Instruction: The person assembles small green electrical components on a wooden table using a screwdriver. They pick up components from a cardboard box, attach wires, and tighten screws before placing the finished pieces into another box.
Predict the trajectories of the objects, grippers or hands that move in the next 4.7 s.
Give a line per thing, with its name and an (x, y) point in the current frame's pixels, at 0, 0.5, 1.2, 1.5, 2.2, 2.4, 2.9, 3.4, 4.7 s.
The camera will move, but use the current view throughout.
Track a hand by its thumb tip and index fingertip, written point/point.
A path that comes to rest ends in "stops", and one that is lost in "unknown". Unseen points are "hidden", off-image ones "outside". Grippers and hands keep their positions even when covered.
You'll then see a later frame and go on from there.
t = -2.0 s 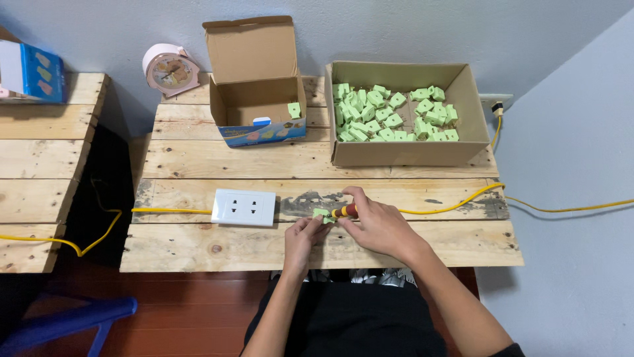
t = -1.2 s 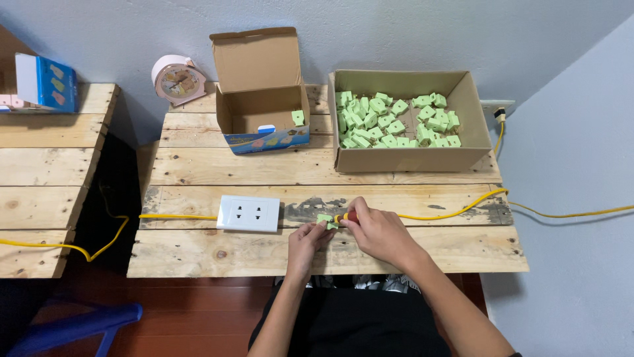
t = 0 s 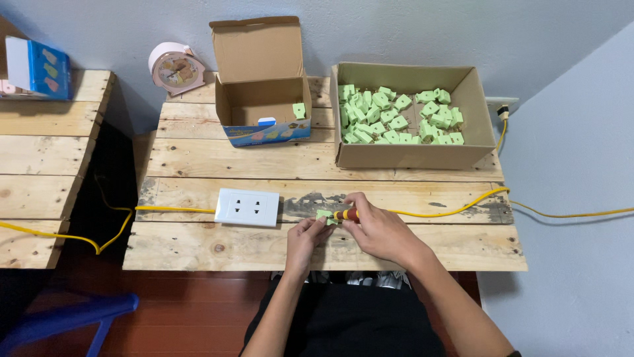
red and yellow screwdriver: (347, 214) (346, 215) (345, 219) (348, 217) (351, 217) (371, 192) (372, 179) stops
green electrical plug: (326, 216) (325, 215) (323, 215) (324, 214) (325, 215) (325, 215) (325, 216) (303, 210) (256, 204)
yellow plug cable: (438, 214) (438, 214) (437, 215) (436, 213) (437, 214) (435, 213) (435, 209) (420, 201) (383, 179)
left hand: (325, 217)/(327, 220) (324, 217)/(326, 218) (323, 217)/(325, 219) (323, 216)/(325, 218) (321, 215)/(326, 220) (321, 214)/(320, 215) (321, 215)/(318, 211) (285, 218)/(283, 216) (268, 223)/(227, 202)
right hand: (344, 227)/(348, 208) (344, 224)/(346, 213) (337, 212)/(361, 226) (339, 221)/(350, 205) (341, 222)/(349, 212) (369, 200)/(377, 190) (360, 220)/(365, 221) (295, 224)/(300, 207) (253, 216)/(259, 202)

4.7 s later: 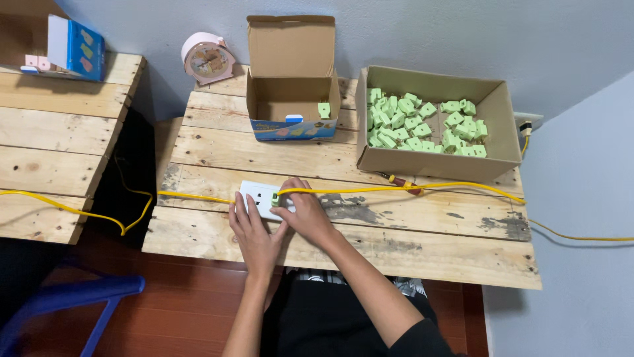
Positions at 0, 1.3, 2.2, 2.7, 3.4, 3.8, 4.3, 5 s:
green electrical plug: (277, 200) (284, 195) (273, 199) (277, 201) (277, 199) (282, 197) (331, 212) (354, 212)
yellow plug cable: (408, 187) (413, 185) (403, 193) (406, 191) (408, 190) (410, 189) (447, 203) (458, 208)
left hand: (286, 220)/(248, 196) (285, 219)/(248, 197) (283, 221)/(247, 197) (284, 221)/(248, 198) (282, 221)/(249, 197) (284, 221)/(248, 197) (288, 220)/(261, 201) (351, 211)/(353, 214)
right hand: (274, 212)/(281, 199) (277, 202)/(282, 190) (269, 212)/(275, 200) (270, 212)/(277, 193) (271, 207)/(279, 194) (274, 207)/(282, 192) (324, 218)/(329, 206) (361, 221)/(359, 225)

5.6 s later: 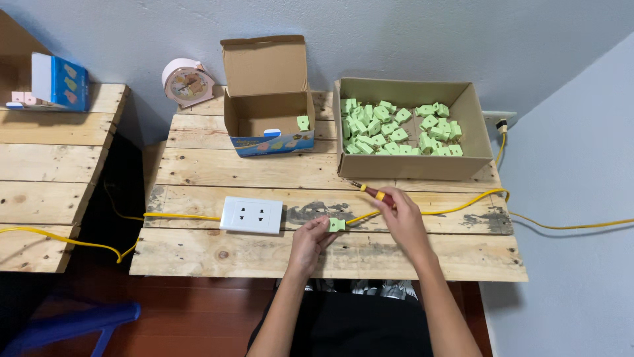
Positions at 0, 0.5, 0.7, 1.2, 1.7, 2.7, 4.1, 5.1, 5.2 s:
red and yellow screwdriver: (374, 193) (359, 231) (356, 231) (349, 224) (353, 225) (345, 214) (350, 218) stops
right hand: (372, 204)/(376, 194) (356, 236)/(359, 229) (354, 236)/(356, 229) (340, 228)/(354, 218) (350, 228)/(362, 225) (343, 211)/(338, 198) (363, 205)/(356, 203) (362, 210)/(354, 207) (363, 210)/(352, 206)

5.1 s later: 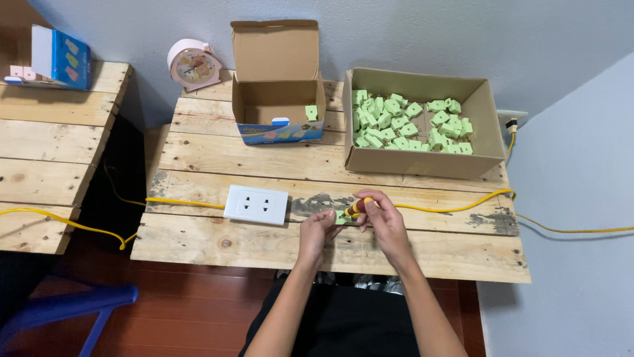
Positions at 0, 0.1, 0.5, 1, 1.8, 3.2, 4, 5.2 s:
right hand: (369, 200)/(361, 197) (370, 201)/(358, 196) (372, 200)/(362, 194) (370, 202)/(361, 192) (367, 205)/(362, 193) (360, 210)/(363, 196) (353, 213)/(353, 202) (366, 203)/(366, 192)

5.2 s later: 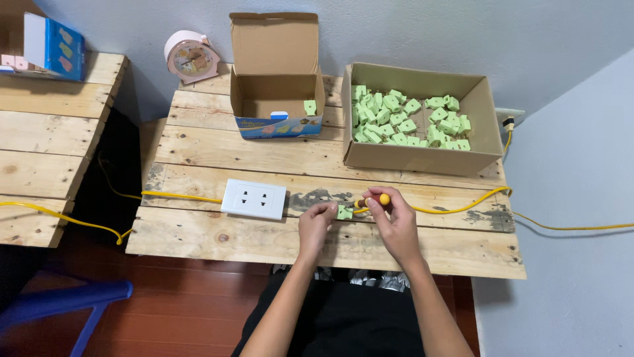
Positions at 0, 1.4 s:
red and yellow screwdriver: (369, 201) (365, 185)
left hand: (338, 205)/(337, 204) (316, 163)/(322, 156)
right hand: (367, 201)/(367, 190) (372, 185)/(372, 178)

